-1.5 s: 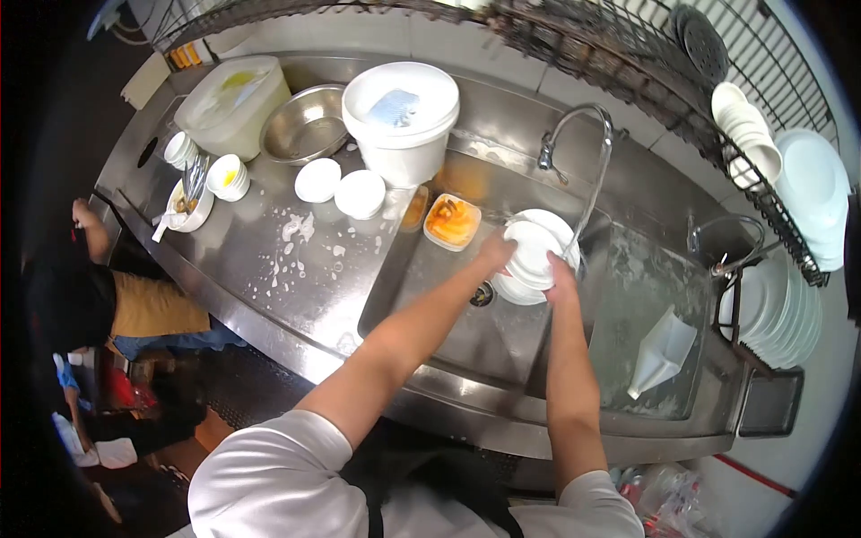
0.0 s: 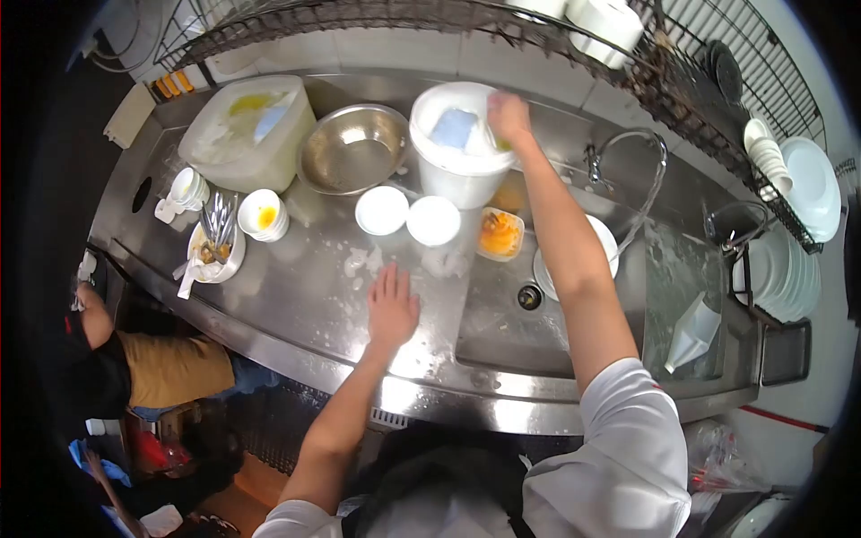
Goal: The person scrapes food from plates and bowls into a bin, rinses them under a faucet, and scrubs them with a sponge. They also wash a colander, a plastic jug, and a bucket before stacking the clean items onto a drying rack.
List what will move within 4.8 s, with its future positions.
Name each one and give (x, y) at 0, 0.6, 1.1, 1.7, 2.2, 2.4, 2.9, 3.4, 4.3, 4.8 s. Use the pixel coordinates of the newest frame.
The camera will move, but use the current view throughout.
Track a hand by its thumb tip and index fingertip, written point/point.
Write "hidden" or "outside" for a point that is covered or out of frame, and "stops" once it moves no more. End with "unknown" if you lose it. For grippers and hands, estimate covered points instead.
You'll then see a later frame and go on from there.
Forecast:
orange and white food scraps: (496, 229) (496, 229) (496, 229) (492, 238) hidden hidden hidden (538, 309) (529, 344) (361, 536)
left hand: (415, 298)/(403, 272) (451, 306)/(431, 285) (516, 272)/(519, 266) (502, 245)/(493, 239) (521, 254)/(512, 254) (520, 295)/(513, 295) (515, 329)/(511, 328) (545, 309)/(540, 314) (519, 318)/(534, 324) (350, 528)/(358, 521)
right hand: (499, 112)/(499, 105) (612, 229)/(612, 230) (649, 279)/(658, 272) (640, 288)/(645, 286) (638, 289)/(644, 284) (638, 289)/(643, 286) (640, 288)/(644, 288) (653, 294)/(644, 294) (561, 330)/(554, 322) (551, 347)/(549, 347)

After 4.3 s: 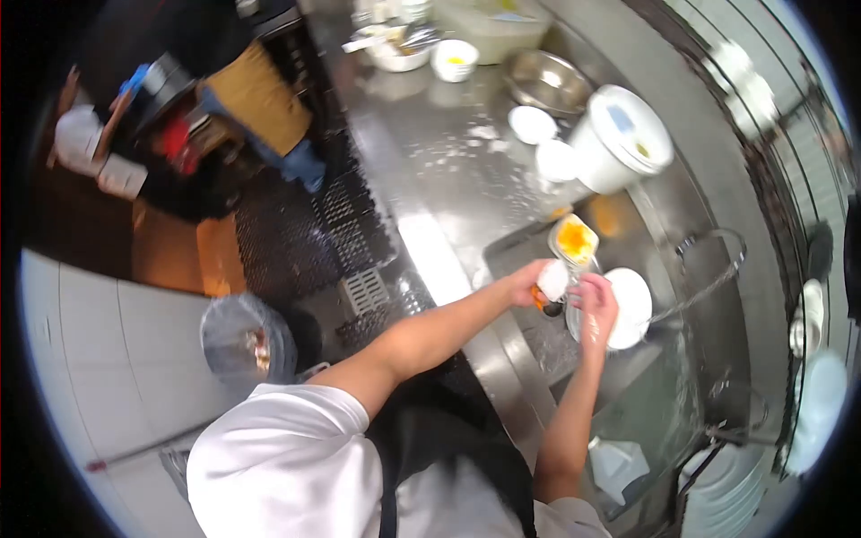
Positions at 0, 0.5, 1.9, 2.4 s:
orange and white food scraps: (549, 284) (250, 301) hidden hidden
left hand: (559, 261)/(566, 274) (257, 285)/(269, 290) (608, 320)/(605, 324) (508, 309)/(513, 304)
right hand: (585, 285)/(584, 277) (553, 316)/(551, 317) (634, 404)/(633, 399) (678, 376)/(675, 366)

